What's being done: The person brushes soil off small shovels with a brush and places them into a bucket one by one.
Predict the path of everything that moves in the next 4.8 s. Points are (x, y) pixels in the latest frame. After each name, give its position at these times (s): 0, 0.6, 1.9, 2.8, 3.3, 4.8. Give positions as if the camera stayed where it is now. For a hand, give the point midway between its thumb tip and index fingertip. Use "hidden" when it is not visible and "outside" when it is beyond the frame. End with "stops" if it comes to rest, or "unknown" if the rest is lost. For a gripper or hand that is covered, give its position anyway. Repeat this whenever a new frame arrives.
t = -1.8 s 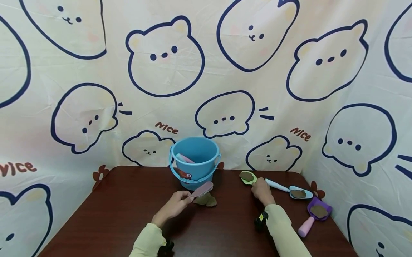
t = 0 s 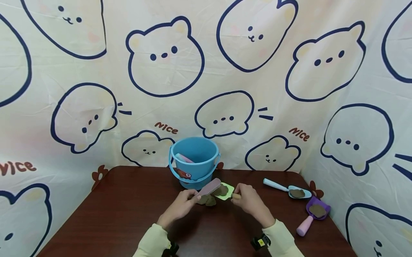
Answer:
pink brush: (207, 189) (216, 193) (208, 189) (203, 187) (205, 185) (217, 191)
green shovel with wooden handle: (226, 192) (216, 197) (223, 193) (225, 192) (223, 192) (217, 194)
left hand: (196, 199) (204, 203) (197, 199) (191, 197) (193, 197) (208, 201)
right hand: (230, 199) (222, 202) (226, 199) (230, 198) (228, 198) (223, 198)

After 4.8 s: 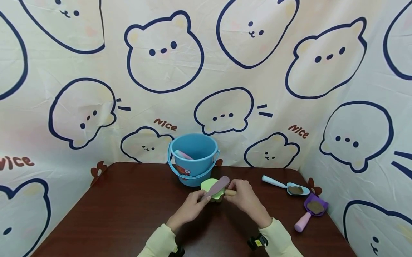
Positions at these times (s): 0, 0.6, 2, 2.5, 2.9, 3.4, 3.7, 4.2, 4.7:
pink brush: (216, 188) (212, 185) (204, 180) (214, 184) (216, 187) (214, 186) (211, 184) (206, 182) (202, 181)
left hand: (206, 197) (202, 196) (194, 192) (203, 195) (206, 196) (203, 196) (200, 195) (194, 195) (190, 193)

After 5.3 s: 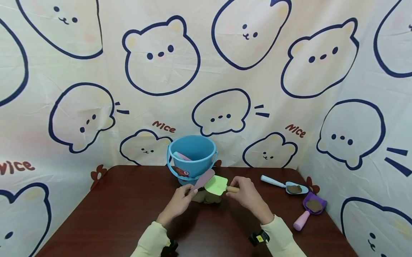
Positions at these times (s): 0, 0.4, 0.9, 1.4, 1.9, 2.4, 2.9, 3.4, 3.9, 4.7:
pink brush: (203, 180) (210, 183) (215, 186) (213, 186) (208, 184) (202, 182) (200, 181) (200, 180) (200, 179) (205, 180)
left hand: (192, 193) (199, 195) (204, 197) (203, 197) (198, 195) (190, 196) (188, 194) (190, 192) (190, 191) (193, 193)

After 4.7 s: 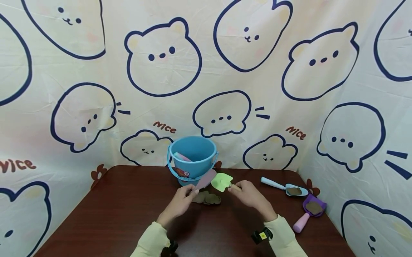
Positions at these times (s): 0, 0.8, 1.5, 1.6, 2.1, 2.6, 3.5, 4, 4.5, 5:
pink brush: (205, 181) (215, 186) (212, 186) (211, 186) (205, 184) (200, 183) (203, 181) (211, 185) (215, 187) (210, 185)
green shovel with wooden handle: (224, 183) (217, 189) (218, 188) (218, 188) (219, 187) (219, 186) (219, 186) (217, 188) stops
left hand: (193, 194) (204, 197) (202, 197) (201, 197) (195, 197) (189, 196) (192, 194) (201, 197) (205, 198) (200, 197)
right hand: (229, 193) (224, 197) stops

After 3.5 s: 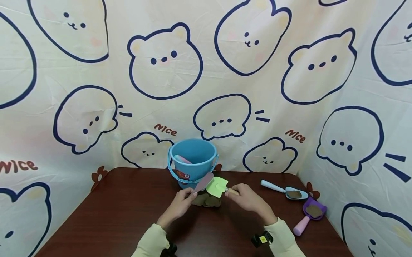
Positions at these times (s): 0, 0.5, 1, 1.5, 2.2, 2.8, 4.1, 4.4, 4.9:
pink brush: (203, 183) (211, 187) (215, 189) (210, 187) (202, 184) (200, 183) (214, 188) (210, 187) (204, 185)
left hand: (193, 196) (201, 199) (205, 200) (200, 199) (192, 197) (190, 195) (203, 199) (201, 199) (194, 199)

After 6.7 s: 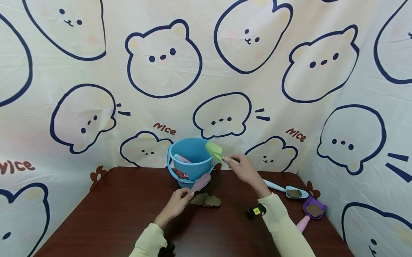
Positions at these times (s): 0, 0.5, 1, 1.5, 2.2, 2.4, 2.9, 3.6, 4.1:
green shovel with wooden handle: (217, 153) (204, 149) (200, 155) (203, 158) (205, 158) (205, 157) stops
right hand: (220, 161) (207, 152) (201, 153) (201, 154) (202, 155) (202, 154) (231, 161) (262, 182) (272, 187)

